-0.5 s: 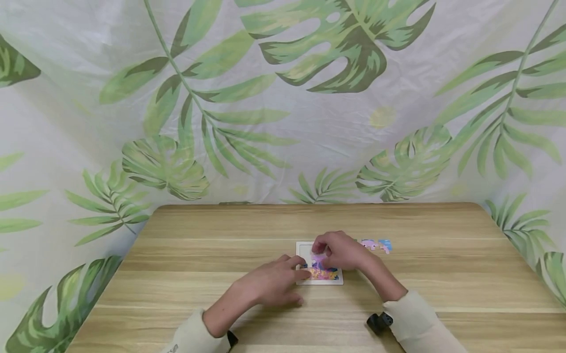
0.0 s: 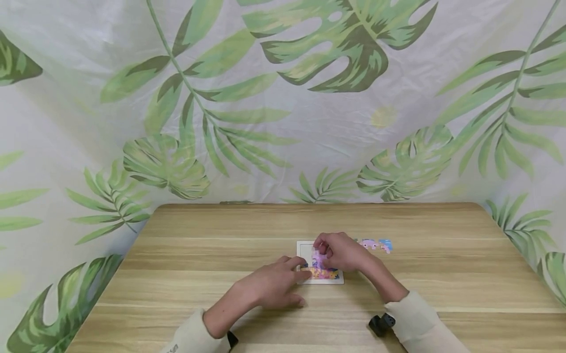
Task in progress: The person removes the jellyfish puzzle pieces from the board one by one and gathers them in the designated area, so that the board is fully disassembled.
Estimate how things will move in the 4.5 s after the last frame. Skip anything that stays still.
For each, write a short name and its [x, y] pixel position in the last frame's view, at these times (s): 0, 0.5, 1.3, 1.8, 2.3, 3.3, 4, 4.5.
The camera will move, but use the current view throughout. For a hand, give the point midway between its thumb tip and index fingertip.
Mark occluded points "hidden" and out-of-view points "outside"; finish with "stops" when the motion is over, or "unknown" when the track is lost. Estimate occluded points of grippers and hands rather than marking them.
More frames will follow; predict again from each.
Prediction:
pink and purple jellyfish tentacle puzzle piece: [319, 260] [320, 259] [322, 256] [331, 258] [348, 258] [375, 260] stops
right hand: [309, 256] [309, 256] [311, 250] [321, 250] [336, 249] [363, 253] stops

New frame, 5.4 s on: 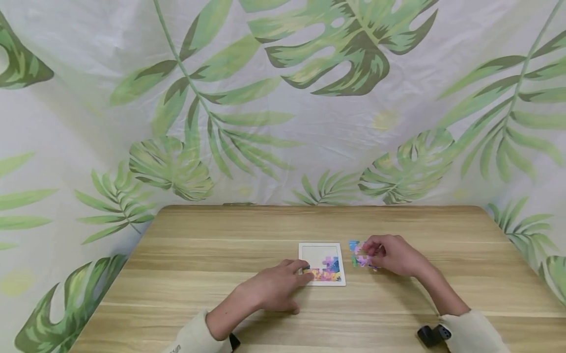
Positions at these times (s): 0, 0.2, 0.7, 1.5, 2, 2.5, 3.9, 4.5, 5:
pink and blue puzzle piece: [332, 264] [332, 264] [332, 264] [332, 263] [331, 262] [332, 263] [367, 263] [390, 264] [394, 264]
right hand: [354, 256] [345, 254] [330, 256] [321, 262] [321, 259] [320, 255] [353, 256] [377, 257] [379, 257]

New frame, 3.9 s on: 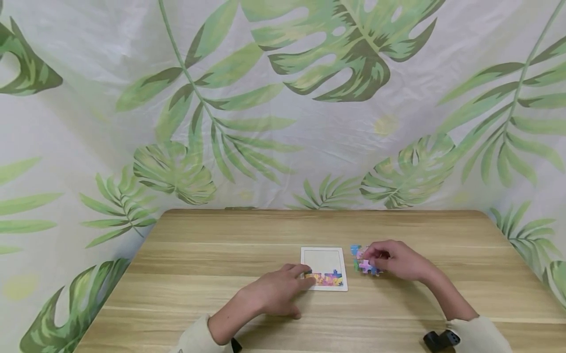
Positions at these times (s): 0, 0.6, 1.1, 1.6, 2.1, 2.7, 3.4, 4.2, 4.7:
pink and blue puzzle piece: [369, 267] [392, 268] stops
right hand: [355, 259] [379, 261] [381, 261] [382, 262] [379, 262] [382, 266] [377, 264] [338, 266] [318, 270]

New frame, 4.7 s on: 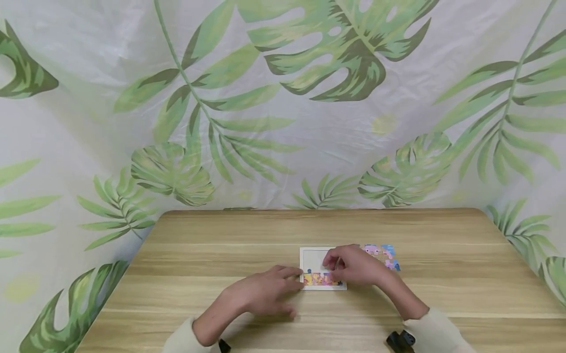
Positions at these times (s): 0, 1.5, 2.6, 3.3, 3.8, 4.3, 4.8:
yellow corner puzzle piece with a blue tab: [308, 278] [310, 278] [310, 278] [329, 278] [355, 281] [366, 283] [363, 284]
right hand: [316, 270] [303, 272] [302, 269] [319, 269] [342, 271] [353, 273] [351, 276]

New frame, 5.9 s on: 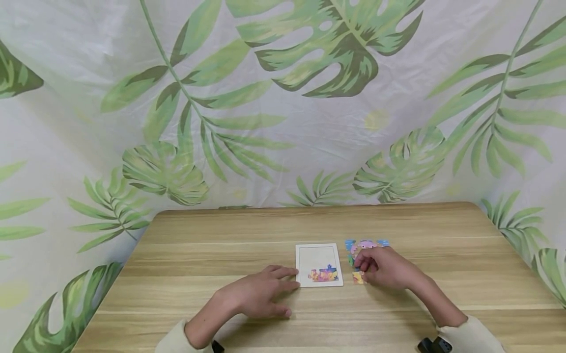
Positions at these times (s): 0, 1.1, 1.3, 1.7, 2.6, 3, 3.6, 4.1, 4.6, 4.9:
orange and pink edge puzzle piece: [318, 277] [318, 277] [318, 277] [318, 277] [318, 276] [317, 276] [323, 275] [334, 277] [357, 277] [370, 277]
left hand: [285, 297] [293, 296] stops
right hand: [349, 272] [328, 269] [322, 268] [311, 270] [309, 273] [309, 269] [314, 267] [327, 269] [346, 270] [358, 269]

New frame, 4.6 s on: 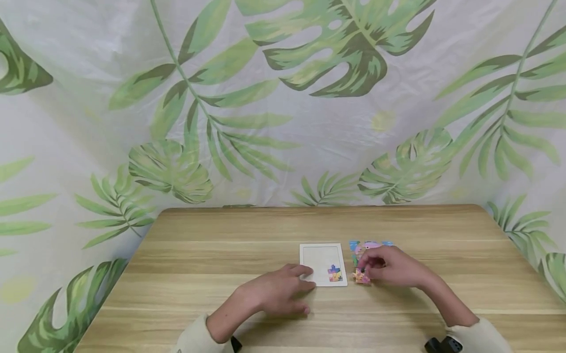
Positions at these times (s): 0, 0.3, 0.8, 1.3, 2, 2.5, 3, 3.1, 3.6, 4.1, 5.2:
orange and pink edge puzzle piece: [362, 277] [374, 278] [382, 279] [379, 279] [378, 279] [378, 278] [376, 278] [376, 278] hidden hidden hidden
right hand: [350, 270] [362, 270] [370, 272] [368, 273] [369, 275] [369, 275] [365, 274] [361, 273] [345, 273] [334, 269] [322, 269]

